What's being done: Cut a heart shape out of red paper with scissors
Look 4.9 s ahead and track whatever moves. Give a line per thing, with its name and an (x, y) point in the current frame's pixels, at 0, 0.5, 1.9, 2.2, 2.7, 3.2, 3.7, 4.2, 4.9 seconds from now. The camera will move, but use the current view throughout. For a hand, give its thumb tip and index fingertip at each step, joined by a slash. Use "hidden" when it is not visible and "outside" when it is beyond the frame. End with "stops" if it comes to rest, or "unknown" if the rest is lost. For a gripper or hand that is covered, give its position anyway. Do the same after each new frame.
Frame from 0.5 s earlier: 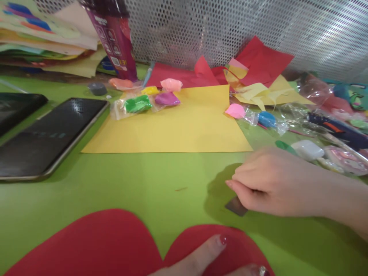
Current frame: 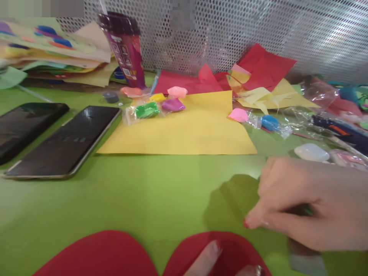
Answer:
red paper heart: hidden (152, 252) (156, 235) (159, 238) (157, 239) (156, 238) (155, 237) (156, 236) (157, 234)
green-handled craft knife: (248, 190) (246, 179) hidden (242, 174) (240, 175) (242, 176) (245, 176) (249, 177) (249, 179)

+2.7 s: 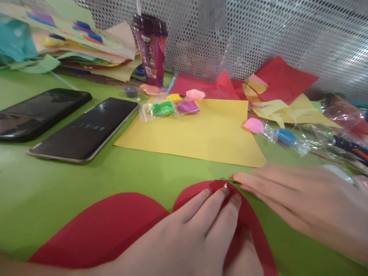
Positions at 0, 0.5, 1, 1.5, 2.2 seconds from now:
green-handled craft knife: (256, 188) (258, 189) (262, 190) (265, 192) (265, 194)
left hand: (230, 246)/(240, 223) (227, 242)/(239, 222) (225, 239)/(236, 221) (222, 238)/(237, 220) (229, 253)/(239, 224)
right hand: (268, 186)/(239, 180) (267, 184)/(238, 180) (275, 186)/(243, 185) (283, 187)/(244, 185) (295, 199)/(249, 191)

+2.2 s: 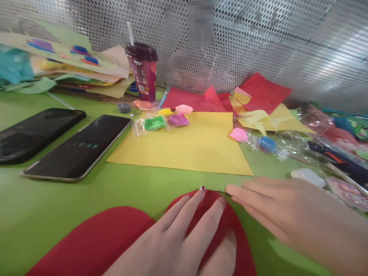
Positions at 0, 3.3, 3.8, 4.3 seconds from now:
red paper heart: (151, 249) (153, 262) (153, 266) (153, 263)
green-handled craft knife: (244, 199) hidden hidden (308, 245)
left hand: (213, 259)/(222, 229) outside/(223, 212) outside/(224, 214) outside/(229, 226)

